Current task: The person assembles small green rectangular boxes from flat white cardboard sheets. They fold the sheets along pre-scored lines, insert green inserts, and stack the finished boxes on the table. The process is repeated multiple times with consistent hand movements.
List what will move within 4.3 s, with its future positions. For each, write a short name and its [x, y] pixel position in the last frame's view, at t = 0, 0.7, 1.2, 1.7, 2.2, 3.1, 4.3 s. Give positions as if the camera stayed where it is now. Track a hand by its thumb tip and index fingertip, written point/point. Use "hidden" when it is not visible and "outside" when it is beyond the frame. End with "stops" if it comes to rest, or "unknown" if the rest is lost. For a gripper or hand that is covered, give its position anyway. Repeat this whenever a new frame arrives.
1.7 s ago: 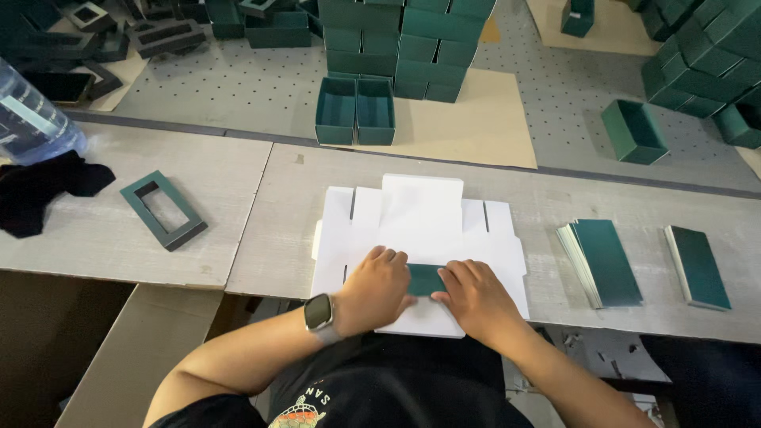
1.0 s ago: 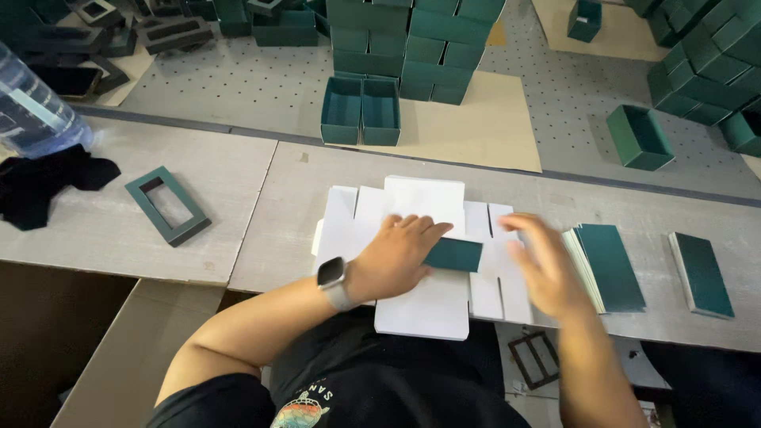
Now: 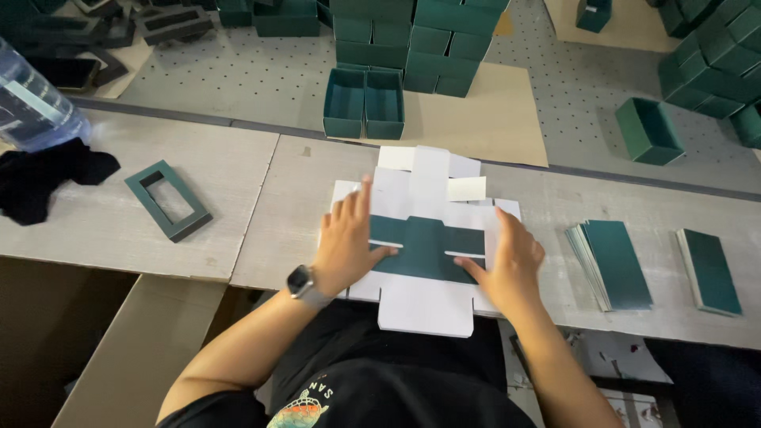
green and white folding cardboard box: [426, 226] [423, 231] [425, 219] [420, 217] [409, 212] [408, 214] [419, 260]
left hand: [395, 253]/[366, 177] [412, 290]/[412, 277] [425, 256]/[410, 251] [399, 268]/[406, 266] [408, 328]/[403, 289] [410, 335]/[407, 282] [355, 307]/[365, 268]
right hand: [460, 260]/[499, 211] [433, 299]/[440, 279] [441, 259]/[447, 255] [451, 292]/[439, 285] [399, 278]/[381, 241] [423, 251]/[394, 269] [499, 293]/[484, 282]

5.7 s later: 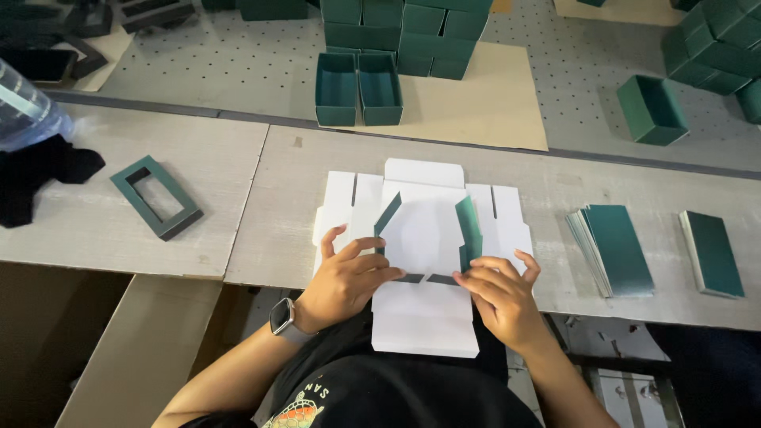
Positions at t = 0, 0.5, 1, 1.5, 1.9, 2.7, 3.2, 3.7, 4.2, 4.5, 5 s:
green and white folding cardboard box: [424, 259] [425, 260] [426, 248] [428, 240] [426, 241] [428, 247] [427, 289] [424, 258] [439, 258] [439, 258] [432, 259]
left hand: [382, 266]/[401, 273] [368, 310]/[402, 271] [373, 281]/[401, 275] [400, 273]/[385, 286] [402, 268]/[395, 235] [396, 285]/[395, 275] [385, 353]/[367, 319] [361, 291]/[361, 288] [421, 298]/[418, 311] [422, 294]/[423, 310] [412, 299]/[419, 315]
right hand: [466, 281]/[456, 281] [474, 323]/[456, 277] [486, 298]/[455, 281] [469, 277]/[468, 242] [465, 269]/[469, 263] [452, 282]/[462, 287] [470, 327]/[492, 330] [443, 304]/[456, 307] [426, 326]/[438, 311] [428, 331]/[444, 314] [424, 336]/[426, 307]

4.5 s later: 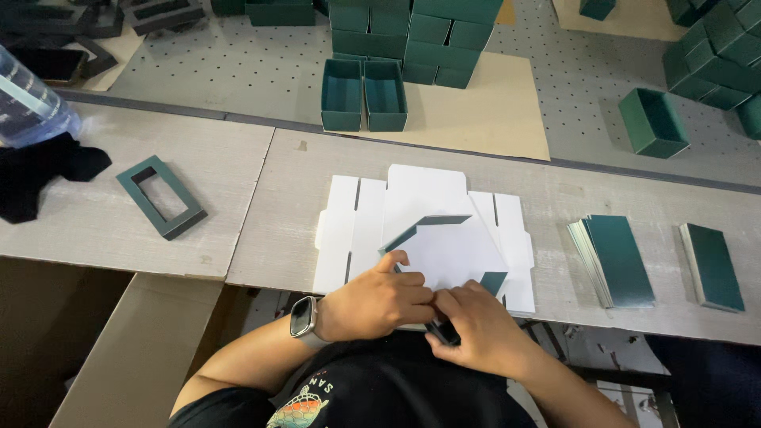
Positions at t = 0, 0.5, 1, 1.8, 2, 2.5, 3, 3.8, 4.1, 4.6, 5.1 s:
green and white folding cardboard box: [440, 264] [433, 264] [431, 258] [441, 264] [456, 280] [433, 271] [448, 284] [443, 273] [447, 270] [440, 253] [437, 267]
left hand: [422, 299]/[423, 315] [412, 304]/[419, 320] [403, 293]/[403, 308] [438, 294]/[420, 276] [395, 274]/[381, 261] [387, 262]/[389, 254] [396, 286]/[404, 281] [399, 285]/[408, 284] [387, 274]/[403, 252] [395, 263]/[395, 235] [398, 284]/[398, 270]
right hand: [427, 337]/[444, 320] [423, 341]/[426, 312] [424, 325]/[441, 323] [453, 301]/[434, 274] [551, 277]/[530, 244] [488, 277]/[486, 259] [501, 290]/[496, 287] [494, 252]/[488, 263] [474, 268]/[485, 271] [486, 276]/[483, 275] [476, 285]/[480, 283]

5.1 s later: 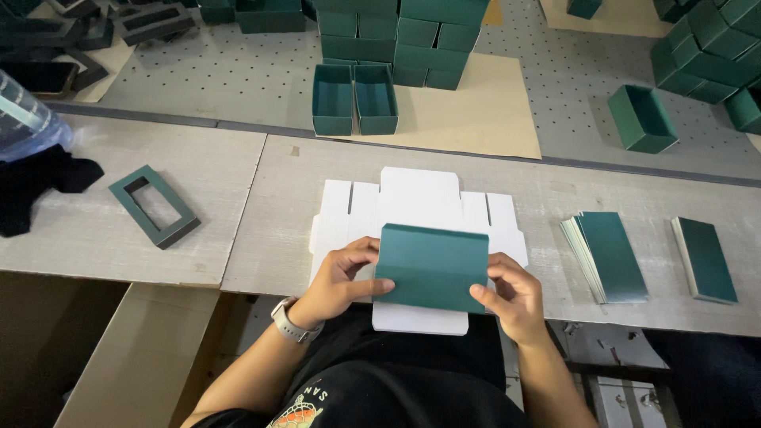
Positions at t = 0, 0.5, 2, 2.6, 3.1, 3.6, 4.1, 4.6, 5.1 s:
green and white folding cardboard box: [433, 269] [427, 272] [426, 262] [430, 362] [430, 316] [419, 284] [422, 288] [416, 271] [420, 259]
left hand: [394, 287]/[393, 272] [390, 291]/[386, 292] [369, 282]/[385, 288] [372, 414]/[338, 365] [371, 346]/[364, 332] [410, 300]/[405, 315] [408, 300]/[408, 316] [401, 289]/[399, 298] [411, 284]/[429, 267]
right hand: [472, 286]/[475, 283] [464, 298]/[463, 292] [468, 293]/[456, 286] [466, 419]/[502, 389] [456, 369]/[498, 361] [422, 331]/[434, 328] [428, 342]/[435, 329] [424, 319]/[444, 310] [577, 272]/[605, 251]

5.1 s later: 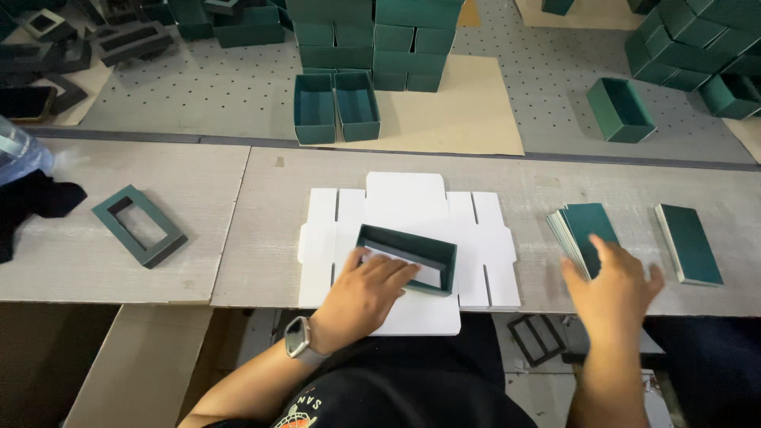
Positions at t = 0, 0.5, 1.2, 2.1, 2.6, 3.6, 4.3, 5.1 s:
green and white folding cardboard box: [407, 259] [408, 263] [397, 262] [405, 264] [403, 265] [398, 263] [396, 259] [344, 131]
green rectangular insert card: [592, 235] [589, 244] [389, 264] [405, 264] [403, 267] [395, 267] [399, 267] hidden
left hand: [399, 285]/[416, 267] [382, 286]/[368, 224] [387, 295]/[363, 226] [372, 284]/[361, 254] [369, 283]/[356, 253] [386, 224]/[375, 224] [332, 134]/[346, 125] [296, 131]/[272, 102]
right hand: [564, 262]/[591, 239] [588, 262]/[597, 263] [443, 284]/[424, 269] [458, 284]/[461, 255] [457, 287]/[457, 257] [442, 266]/[443, 253] [462, 238]/[461, 239] [435, 208]/[428, 144]

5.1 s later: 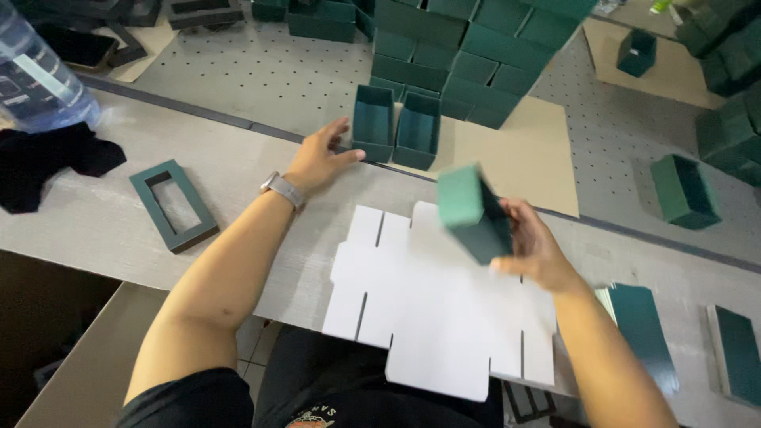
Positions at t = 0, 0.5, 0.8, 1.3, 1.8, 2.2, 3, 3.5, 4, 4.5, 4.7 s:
green and white folding cardboard box: [476, 214] [427, 132] [423, 99] [405, 85] [410, 86] [441, 141] stops
stack of flat white cardboard sheets: [442, 295] [442, 295] [442, 295] [442, 295] [442, 295] [442, 295] [382, 306] [405, 297] [454, 316] [456, 328] [467, 346]
left hand: [364, 156]/[345, 120] [364, 146]/[361, 128] [372, 159]/[357, 116] [406, 356]/[417, 327] [408, 352]/[420, 323] [401, 348]/[410, 329] [288, 392]/[258, 337] [307, 375]/[292, 339] [350, 370]/[339, 330] [358, 390]/[344, 326] [410, 402]/[400, 329]
right hand: [492, 272]/[498, 203] [469, 176]/[458, 144] [454, 147]/[468, 108] [434, 119]/[439, 89] [432, 122]/[437, 92] [446, 141]/[457, 107] [486, 364]/[497, 312] [513, 368]/[529, 322] [546, 403]/[571, 372] [548, 423]/[566, 381] outside/[548, 370]

